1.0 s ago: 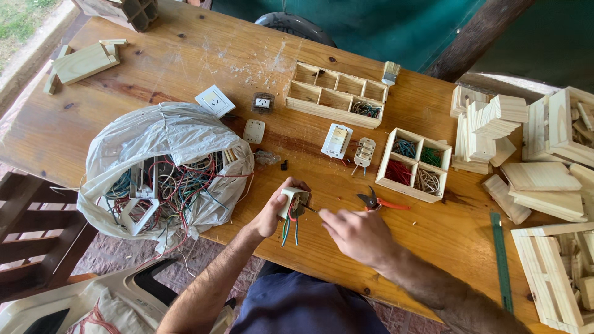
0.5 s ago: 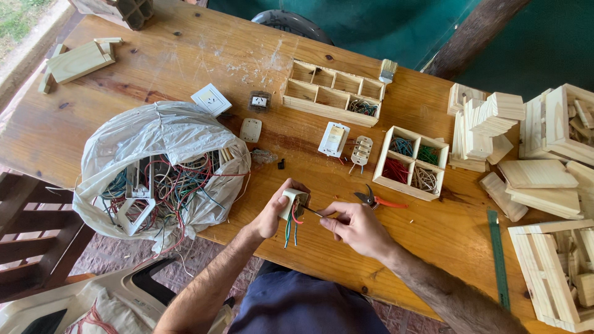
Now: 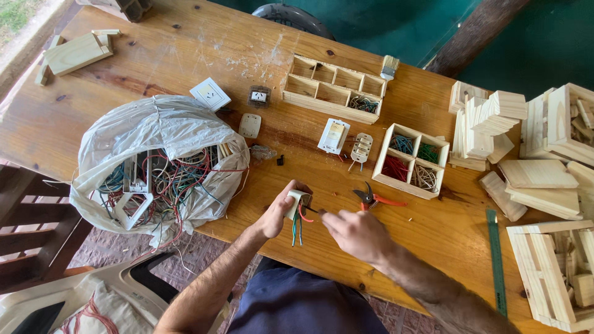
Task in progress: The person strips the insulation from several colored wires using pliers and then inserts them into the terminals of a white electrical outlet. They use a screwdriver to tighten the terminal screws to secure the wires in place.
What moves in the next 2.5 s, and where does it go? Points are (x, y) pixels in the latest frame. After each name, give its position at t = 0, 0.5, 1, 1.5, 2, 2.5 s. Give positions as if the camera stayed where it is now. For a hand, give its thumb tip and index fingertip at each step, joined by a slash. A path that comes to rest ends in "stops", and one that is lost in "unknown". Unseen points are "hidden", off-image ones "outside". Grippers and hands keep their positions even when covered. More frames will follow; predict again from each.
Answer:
small dark-handled screwdriver: (320, 213) (325, 218) (340, 209) (335, 206) (336, 206) hidden
left hand: (291, 195)/(310, 191) (290, 199)/(308, 192) (300, 214)/(300, 183) (302, 228)/(305, 189) (301, 224)/(302, 191) (280, 207)/(275, 185)
right hand: (330, 225)/(322, 219) (324, 221)/(318, 218) (338, 217)/(338, 211) (334, 217)/(338, 207) (335, 216)/(339, 204) (322, 203)/(325, 197)

